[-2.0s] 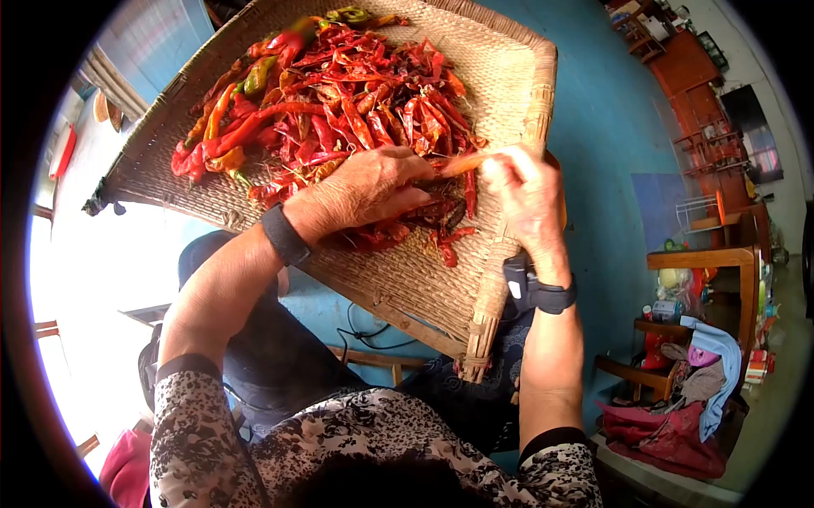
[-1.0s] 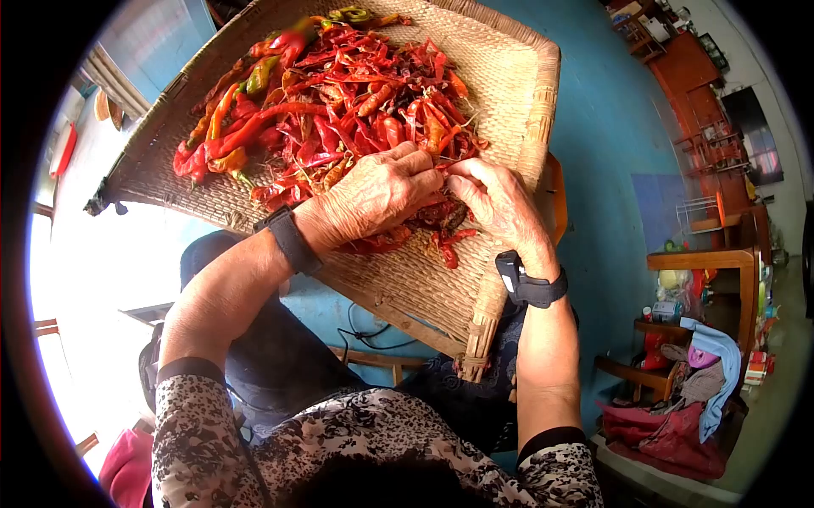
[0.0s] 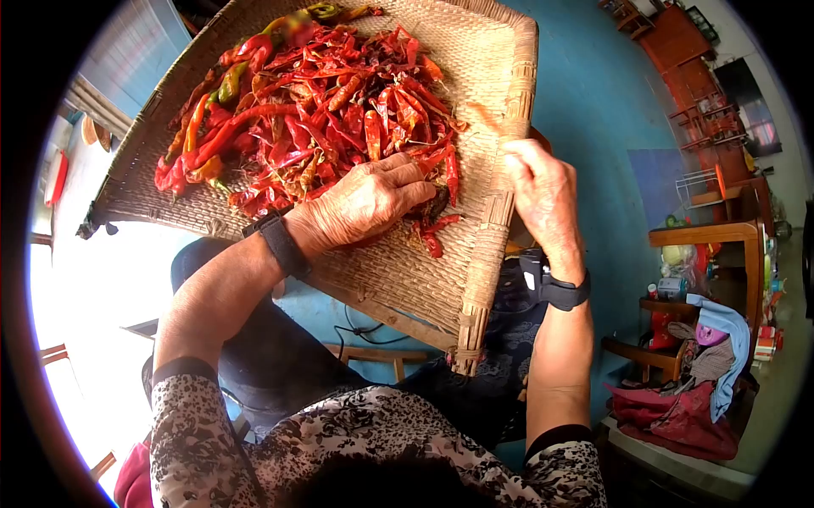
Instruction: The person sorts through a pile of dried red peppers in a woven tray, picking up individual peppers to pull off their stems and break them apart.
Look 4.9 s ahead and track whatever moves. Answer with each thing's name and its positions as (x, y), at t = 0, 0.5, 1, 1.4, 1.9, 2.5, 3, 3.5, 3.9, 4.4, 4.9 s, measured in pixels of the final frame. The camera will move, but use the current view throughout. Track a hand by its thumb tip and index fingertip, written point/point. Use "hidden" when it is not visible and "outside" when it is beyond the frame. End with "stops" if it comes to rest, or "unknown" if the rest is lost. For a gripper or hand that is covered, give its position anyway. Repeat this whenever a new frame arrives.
slim red dried pepper: (452, 175) (452, 175) (452, 175) (452, 175) (452, 175) (452, 175) (446, 148) (563, 118) hidden hidden hidden
red dried pepper: (432, 160) (432, 160) (426, 177) (450, 196) (530, 190) hidden hidden hidden hidden hidden hidden
dark red dried pepper: hidden hidden hidden hidden hidden hidden hidden hidden hidden (406, 170) (445, 151)
left hand: (401, 204)/(428, 189) (399, 205)/(431, 189) (419, 173)/(423, 174) (411, 168)/(417, 160) (370, 178)/(373, 173) (397, 204)/(375, 188) (371, 200)/(367, 191) (415, 227)/(439, 179) (408, 221)/(417, 212) (385, 185)/(398, 175) (404, 182)/(413, 171)
right hand: (509, 150)/(506, 144) (461, 168)/(461, 156) (422, 181)/(413, 159) (445, 162)/(436, 146) (547, 118)/(525, 126) (518, 147)/(522, 127) (467, 178)/(464, 178) (570, 151)/(570, 142) (472, 176)/(467, 162) (405, 182)/(407, 168) (468, 156)/(469, 151)

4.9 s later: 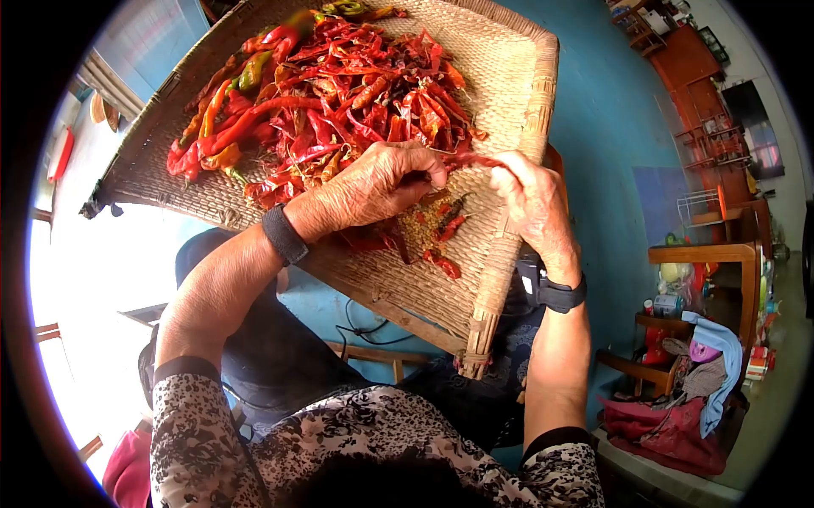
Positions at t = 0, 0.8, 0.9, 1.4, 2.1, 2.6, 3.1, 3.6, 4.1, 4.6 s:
long red dried pepper: hidden (438, 175) (445, 183) (461, 182) hidden hidden hidden hidden hidden hidden
blackish shriveled pepper: (452, 211) (452, 211) (452, 211) (452, 211) (452, 211) (456, 210) (516, 172) hidden hidden hidden
left hand: (428, 187)/(438, 177) (432, 183)/(435, 174) (431, 184)/(435, 176) (435, 185)/(443, 179) (434, 193)/(442, 187) (430, 195)/(438, 188) (433, 198)/(442, 194) (421, 193)/(440, 191) (420, 198)/(434, 195) (417, 204)/(435, 200)
right hand: (492, 167)/(493, 161) (446, 177)/(453, 172) (444, 179)/(451, 172) (499, 174)/(507, 186) (582, 167)/(595, 144) (473, 211)/(465, 207) (534, 170)/(535, 170) (484, 203)/(484, 190) (454, 245)/(455, 228) (454, 235)/(452, 229)

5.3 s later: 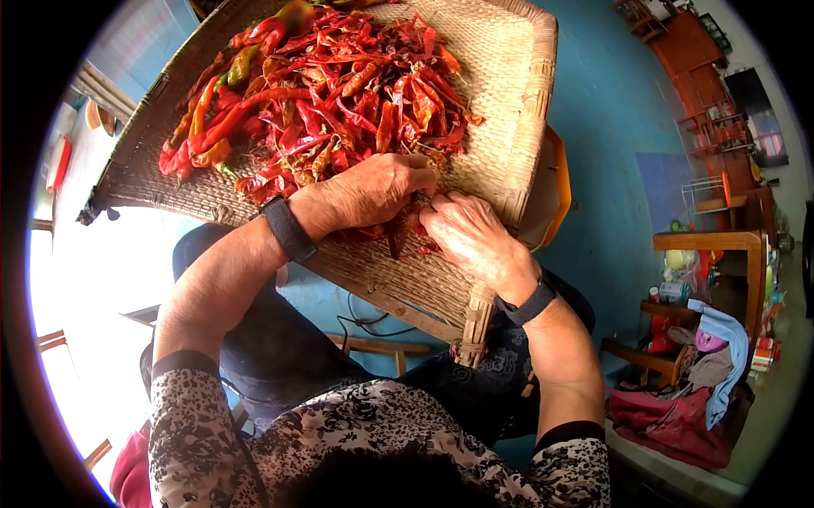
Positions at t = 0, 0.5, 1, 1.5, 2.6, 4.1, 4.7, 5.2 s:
small red dried pepper: (418, 225) (409, 230) (528, 155) hidden hidden hidden hidden hidden
long thin red dried pepper: hidden hidden hidden hidden hidden hidden (422, 152) (458, 154)
left hand: (412, 193)/(425, 188) (409, 191)/(425, 189) (410, 190)/(424, 186) (429, 178)/(439, 166) (430, 169)/(434, 162) (345, 218)/(374, 135) (427, 167)/(436, 132) (410, 164)/(420, 147)
right hand: (438, 231)/(428, 220) (422, 234)/(421, 221) (522, 160)/(530, 160) (459, 191)/(475, 160) (601, 155)/(611, 142) (540, 155)/(546, 143) (434, 178)/(436, 155) (491, 145)/(489, 139)

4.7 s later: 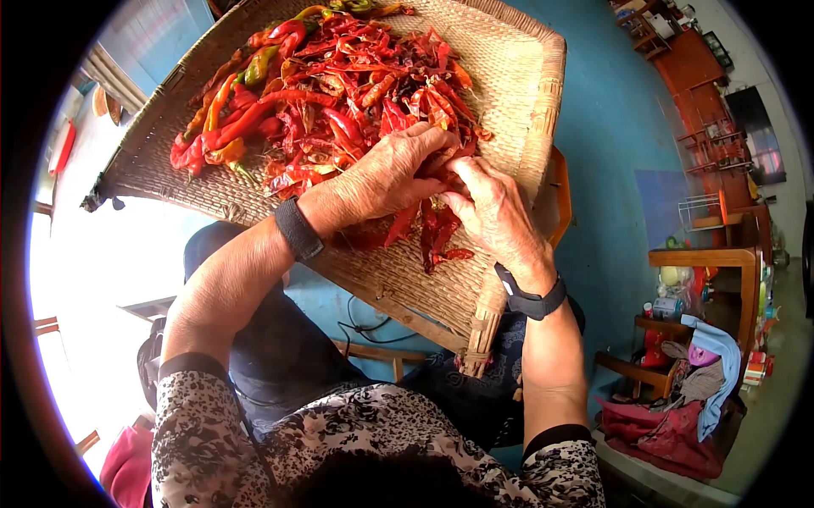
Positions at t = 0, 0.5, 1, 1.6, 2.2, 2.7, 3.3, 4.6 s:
long thin red dried pepper: (439, 165) (472, 169) (593, 163) hidden hidden hidden hidden hidden
short red dried pepper: hidden hidden hidden (448, 178) (576, 155) hidden hidden hidden
broad red dried pepper: hidden hidden (453, 221) (453, 221) (453, 221) (453, 223) (460, 212) (463, 178)
left hand: (442, 180)/(453, 147) (426, 176)/(436, 160) (427, 173)/(431, 165) (436, 177)/(441, 166) (416, 168)/(445, 152) (423, 164)/(444, 158) (435, 175)/(438, 164) (463, 187)/(461, 172)
right hand: (448, 191)/(452, 169) (505, 163)/(502, 156) (631, 171)/(624, 165) (450, 193)/(460, 178) (566, 158)/(570, 162) (469, 217)/(469, 206) (489, 205)/(493, 204) (442, 194)/(453, 193)

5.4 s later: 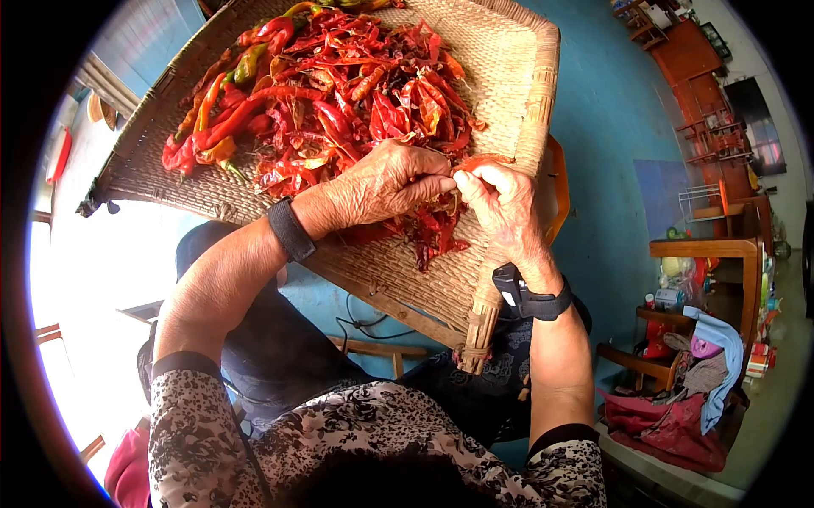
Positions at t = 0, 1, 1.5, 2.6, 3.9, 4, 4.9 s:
broad red dried pepper: (481, 161) (462, 181) (448, 192) (484, 172) hidden hidden hidden
left hand: (452, 190)/(441, 180) (439, 198)/(438, 178) (435, 207)/(434, 189) (457, 187)/(448, 182) (436, 126)/(448, 140) (438, 126)/(452, 138) (421, 217)/(432, 202)
right hand: (459, 170)/(459, 171) (444, 188)/(451, 183) (441, 201)/(453, 199) (469, 167)/(471, 169) (485, 174)/(481, 160) (439, 196)/(447, 185) (582, 168)/(592, 158)

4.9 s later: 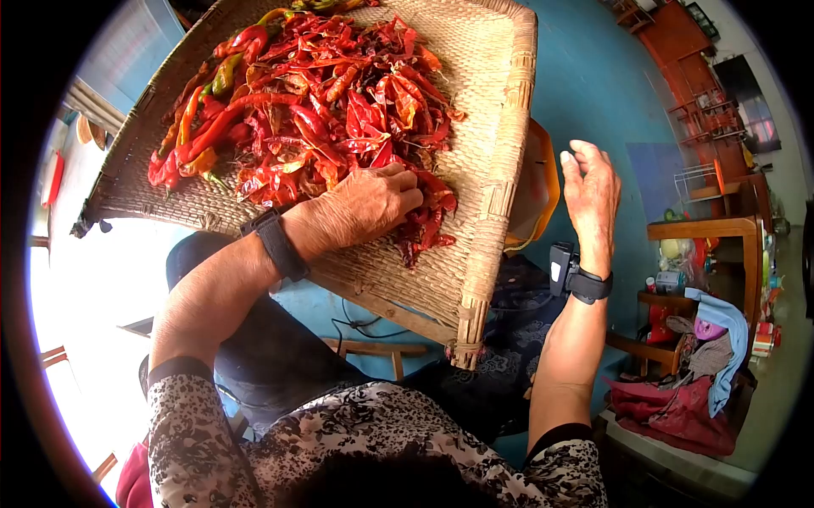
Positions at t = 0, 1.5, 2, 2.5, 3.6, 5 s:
left hand: (403, 213)/(413, 196) (422, 204)/(422, 182) (400, 215)/(412, 203) (416, 190)/(416, 177) (414, 194)/(416, 182) (405, 209)/(413, 193)
right hand: (567, 151)/(576, 140) (472, 152)/(473, 153) (546, 126)/(547, 119) (439, 171)/(445, 156) (420, 184)/(434, 180) (427, 213)/(431, 200)

